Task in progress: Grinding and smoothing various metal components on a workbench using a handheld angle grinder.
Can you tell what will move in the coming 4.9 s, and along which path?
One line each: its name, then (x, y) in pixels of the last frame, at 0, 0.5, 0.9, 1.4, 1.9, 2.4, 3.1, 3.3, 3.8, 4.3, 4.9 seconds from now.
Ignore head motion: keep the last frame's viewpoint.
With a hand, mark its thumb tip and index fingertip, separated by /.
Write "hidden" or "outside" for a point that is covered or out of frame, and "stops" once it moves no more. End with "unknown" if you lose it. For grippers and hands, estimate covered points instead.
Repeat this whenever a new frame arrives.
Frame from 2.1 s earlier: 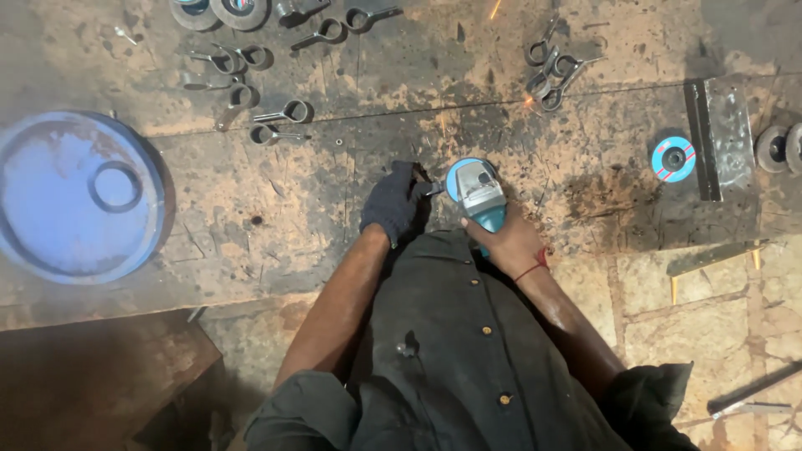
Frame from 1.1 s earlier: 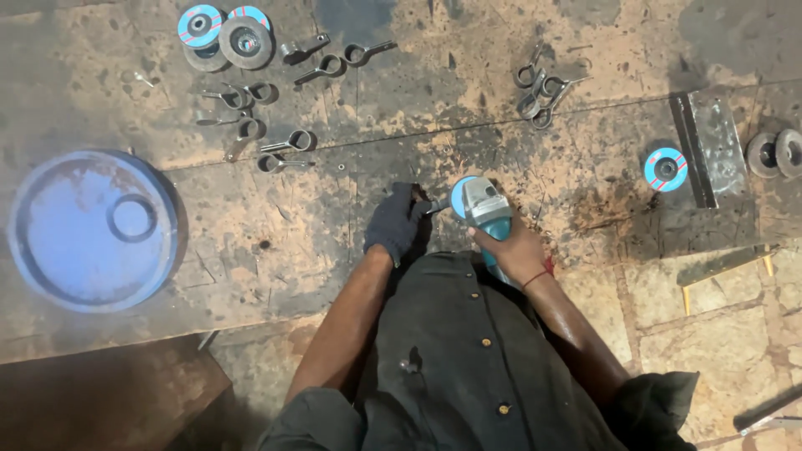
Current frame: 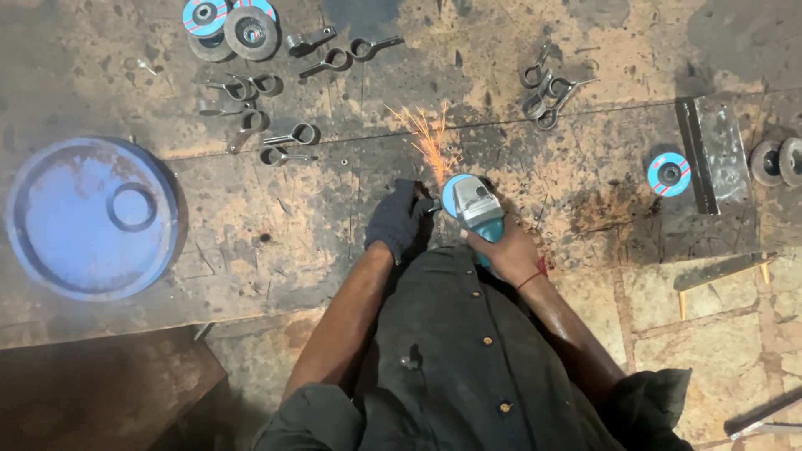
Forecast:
teal angle grinder with blue disc: (479, 210) (488, 213) (531, 219) (527, 218) (530, 217) (531, 214) (503, 210) (491, 211) (489, 214) stops
metal loop clamp with flat tail: (430, 205) (431, 202) (499, 107) (536, 93) stops
metal loop clamp with flat tail: (370, 48) (370, 48) (370, 48) (370, 48) (373, 38) (408, 108) (443, 200) stops
left hand: (428, 201)/(417, 190) (426, 198)/(415, 190) (496, 118)/(482, 107) (427, 128)/(414, 123) (371, 56)/(366, 49) (404, 117)/(389, 107) (443, 210)/(438, 192) (442, 209)/(435, 194) (443, 213)/(432, 190) (441, 211)/(438, 208) (437, 215)/(435, 214)
right hand: (468, 234)/(510, 198) (474, 237)/(502, 223) (514, 238)/(533, 234) (509, 241)/(532, 238) (511, 238)/(529, 236) (513, 240)/(531, 238) (490, 239)/(520, 233) (480, 237)/(512, 229) (476, 240)/(510, 226) (472, 242)/(501, 220) (472, 240)/(502, 218)

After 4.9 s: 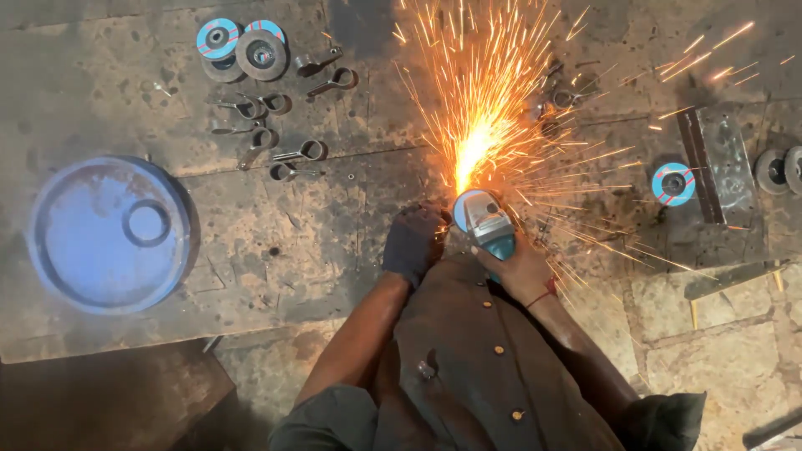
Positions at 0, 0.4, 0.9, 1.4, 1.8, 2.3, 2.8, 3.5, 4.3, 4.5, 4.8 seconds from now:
left hand: (442, 229)/(441, 228) (447, 225)/(446, 220) (443, 227)/(441, 220) (440, 227)/(437, 209) (442, 227)/(443, 228) (441, 232)/(441, 226) (442, 225)/(440, 213) (441, 226)/(437, 215) (440, 224)/(438, 216) (439, 231)/(437, 209) (443, 230)/(438, 217)
right hand: (478, 254)/(507, 232) (477, 251)/(510, 234) (476, 251)/(509, 234) (478, 247)/(511, 213) (477, 253)/(508, 234) (476, 253)/(507, 239) (475, 254)/(508, 242) (478, 251)/(512, 235) (476, 251)/(514, 207) stops

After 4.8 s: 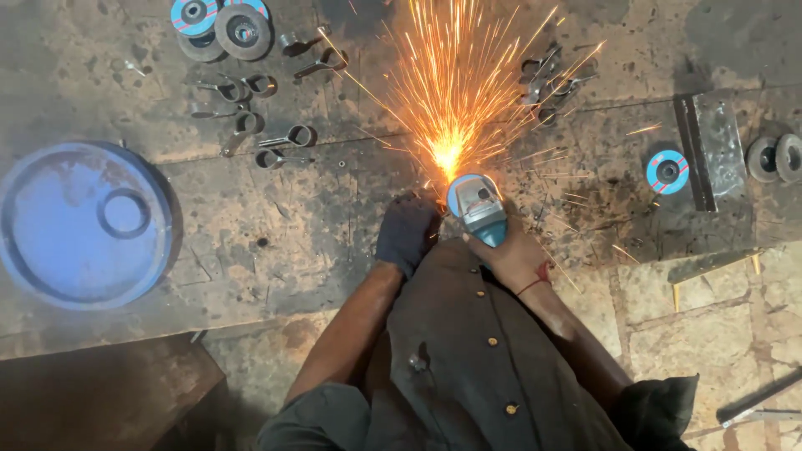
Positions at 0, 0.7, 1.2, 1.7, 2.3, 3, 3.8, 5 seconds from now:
teal angle grinder with blue disc: (482, 212) (487, 209) (485, 212) (514, 213) (501, 212) (491, 215) stops
left hand: (438, 219)/(432, 206) (436, 215)/(434, 212) (437, 214)/(437, 204) (442, 211)/(438, 199) (437, 197)/(429, 188) (435, 212)/(435, 204) (441, 213)/(435, 201) (438, 206)/(433, 202)
right hand: (469, 239)/(511, 195) (469, 239)/(511, 195) (472, 240)/(508, 219) (496, 236)/(529, 236) (485, 237)/(517, 232) (477, 243)/(506, 228) stops

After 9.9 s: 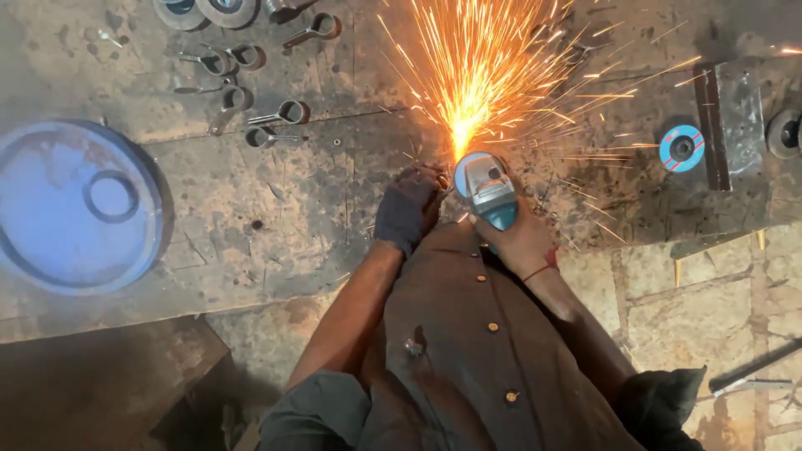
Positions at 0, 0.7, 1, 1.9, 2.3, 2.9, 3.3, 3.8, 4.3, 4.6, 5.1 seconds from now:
teal angle grinder with blue disc: (491, 193) (489, 195) (501, 192) (489, 195) (498, 197) (510, 194) (500, 186) (498, 185) (499, 182) (495, 179) (495, 177)
left hand: (439, 201)/(438, 190) (444, 194)/(436, 190) (442, 195)/(435, 184) (442, 195)/(437, 186) (444, 193)/(440, 184) (443, 179)/(439, 178) (444, 181)/(439, 176) (442, 181)/(436, 176) (443, 181)/(434, 178) (440, 177)/(434, 172) (442, 175)/(433, 167)
right hand: (474, 224)/(511, 203) (475, 224)/(508, 206) (483, 220)/(515, 213) (474, 225)/(508, 210) (481, 222)/(513, 209) (491, 219)/(523, 212) (484, 213)/(517, 202) (482, 209)/(517, 197) (486, 208)/(510, 194) (481, 207)/(516, 189) (482, 206)/(517, 186)

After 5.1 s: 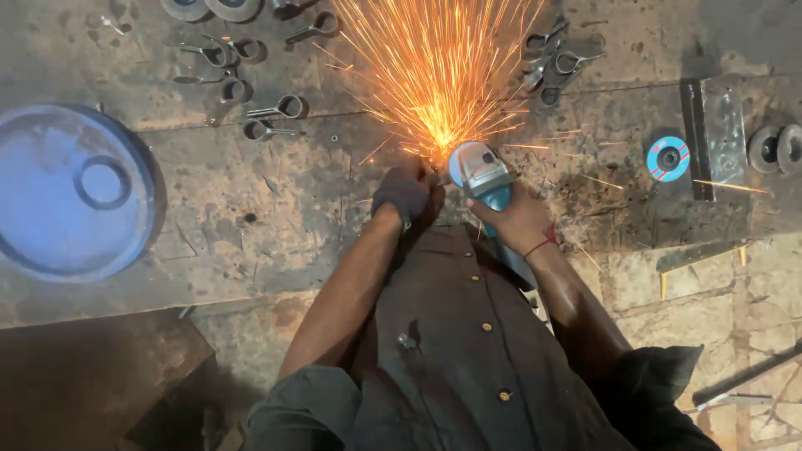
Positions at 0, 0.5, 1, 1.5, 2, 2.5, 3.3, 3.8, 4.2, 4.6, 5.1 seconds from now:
teal angle grinder with blue disc: (485, 177) (485, 176) (485, 180) (488, 176) (499, 183) (507, 187) (503, 189) (487, 182) stops
metal loop clamp with flat tail: (436, 175) (437, 175) (433, 173) (435, 171) (440, 172) (443, 159) (443, 169) (437, 175) stops
left hand: (433, 173)/(425, 165) (434, 176)/(429, 169) (432, 173)/(426, 167) (433, 172)/(426, 166) (435, 169)/(421, 166) (431, 156)/(423, 149) (437, 167)/(430, 164) stops
right hand: (472, 204)/(507, 187) (470, 208)/(508, 192) (470, 208)/(510, 198) (472, 204)/(508, 198) (480, 208)/(513, 198) (488, 212)/(520, 211) (485, 214)/(518, 211) (476, 211)/(514, 199) (471, 208)/(509, 193) stops

